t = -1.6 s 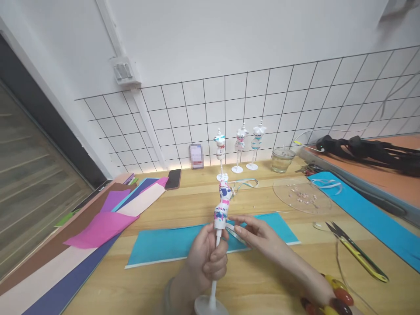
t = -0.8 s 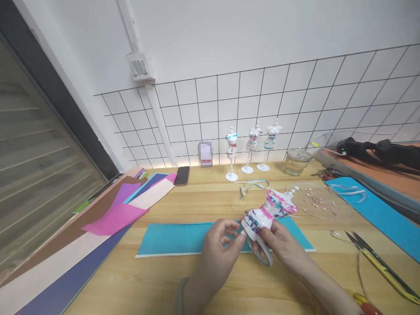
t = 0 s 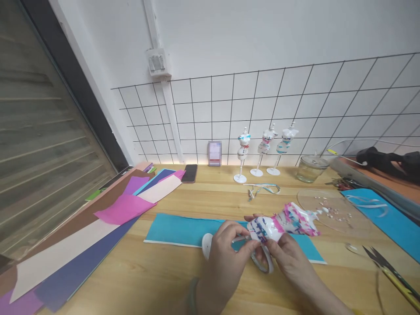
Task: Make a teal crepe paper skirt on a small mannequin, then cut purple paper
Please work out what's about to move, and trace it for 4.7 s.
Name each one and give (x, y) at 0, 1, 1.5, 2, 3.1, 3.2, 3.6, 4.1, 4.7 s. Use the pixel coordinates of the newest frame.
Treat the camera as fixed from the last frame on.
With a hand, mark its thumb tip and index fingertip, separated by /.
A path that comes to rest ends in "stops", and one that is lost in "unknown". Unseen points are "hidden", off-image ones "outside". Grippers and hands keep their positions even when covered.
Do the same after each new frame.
left hand: (255, 241)/(252, 239) (255, 241)/(250, 235) (254, 240)/(256, 236) (254, 240)/(257, 235) (248, 233)/(252, 238) stops
right hand: (264, 238)/(249, 243) (263, 237)/(251, 240) (262, 236)/(258, 256) (260, 235)/(259, 255) (260, 236)/(257, 252) (259, 238)/(256, 254) (256, 240)/(255, 263) (261, 232)/(258, 247) (258, 238)/(257, 261)

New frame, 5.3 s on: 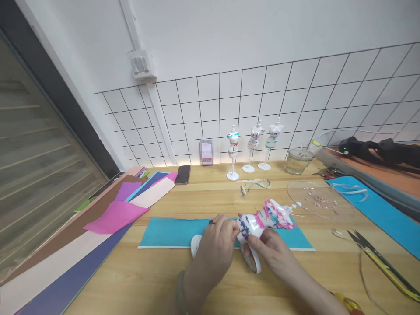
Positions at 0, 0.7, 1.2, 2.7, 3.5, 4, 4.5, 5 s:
small white mannequin with pink and blue patterned bodice: (252, 225) (253, 222) (252, 223) (250, 224) (252, 222) (251, 231) (237, 221) (241, 222)
roll of white double-sided tape: (251, 256) (253, 251) (253, 251) (252, 254) (250, 249) (263, 254) (253, 247) (256, 250)
left hand: (234, 230)/(238, 237) (235, 229)/(237, 234) (237, 227)/(237, 232) (235, 228)/(238, 234) (230, 223)/(233, 220) (243, 227)/(249, 229) (238, 220)/(234, 218) (244, 228)/(239, 221)
right hand: (246, 234)/(247, 257) (250, 228)/(249, 251) (248, 229)/(249, 252) (245, 230)/(245, 255) (250, 225)/(240, 234) (255, 224)/(237, 227) (253, 227)/(257, 233) (250, 232)/(254, 245)

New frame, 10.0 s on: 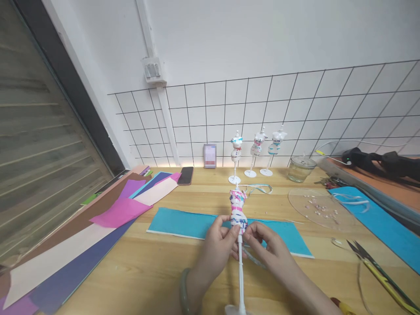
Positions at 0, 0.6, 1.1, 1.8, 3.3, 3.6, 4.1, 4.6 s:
left hand: (239, 224)/(237, 222) (239, 222)/(237, 222) (240, 223)/(236, 221) (247, 230)/(237, 220) (245, 234)/(236, 220) (243, 233)/(235, 221) stops

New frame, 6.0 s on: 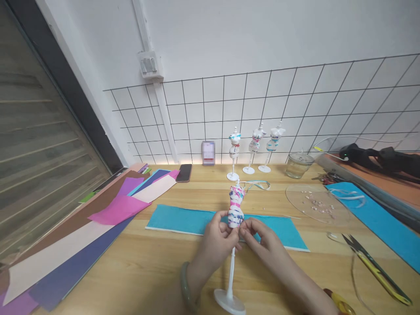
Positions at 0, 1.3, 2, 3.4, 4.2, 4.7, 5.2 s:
small white mannequin with pink and blue patterned bodice: (235, 220) (232, 218) (234, 221) (226, 213) (234, 220) (231, 217) (236, 220)
roll of white double-sided tape: (247, 245) (243, 252) (247, 261) (265, 266) (257, 264) (256, 261) (258, 268)
left hand: (240, 229)/(234, 216) (233, 218)/(234, 220) (231, 219)/(234, 217) (221, 216)/(222, 219) (229, 222)/(229, 240) (228, 220)/(228, 236) (232, 224)/(233, 245)
right hand: (241, 228)/(242, 240) (242, 231)/(241, 239) (240, 238)/(234, 237) (247, 227)/(255, 239) (243, 226)/(250, 237) (241, 225)/(250, 236) (242, 228)/(239, 230)

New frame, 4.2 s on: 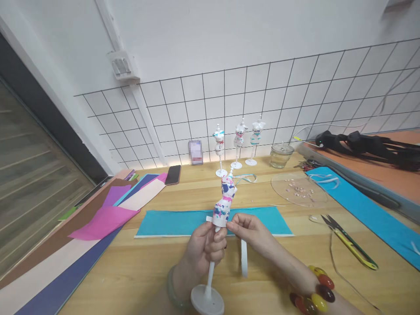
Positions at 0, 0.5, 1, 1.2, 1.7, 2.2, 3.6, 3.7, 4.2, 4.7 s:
small white mannequin with pink and blue patterned bodice: (220, 217) (217, 215) (223, 217) (224, 219) (227, 217) (227, 213) (225, 209) stops
roll of white double-sided tape: (244, 257) (243, 254) (245, 261) (251, 265) (257, 263) (257, 260) (256, 260) (258, 260) (257, 259) (255, 256)
left hand: (216, 220)/(216, 238) (214, 218)/(215, 234) (218, 221)/(220, 243) (219, 222)/(224, 247) (219, 218)/(219, 221) (219, 215)/(220, 223) (219, 222)/(217, 213) (219, 223)/(216, 208) (220, 220)/(222, 206) (220, 219)/(221, 204)
right hand: (228, 222)/(237, 232) (227, 221)/(238, 231) (228, 225)/(227, 226) (230, 228)/(219, 222) (232, 225)/(229, 229) (232, 222)/(230, 228) (227, 218)/(223, 221) (228, 218)/(224, 221) (226, 221)/(222, 220) (227, 222)/(228, 226)

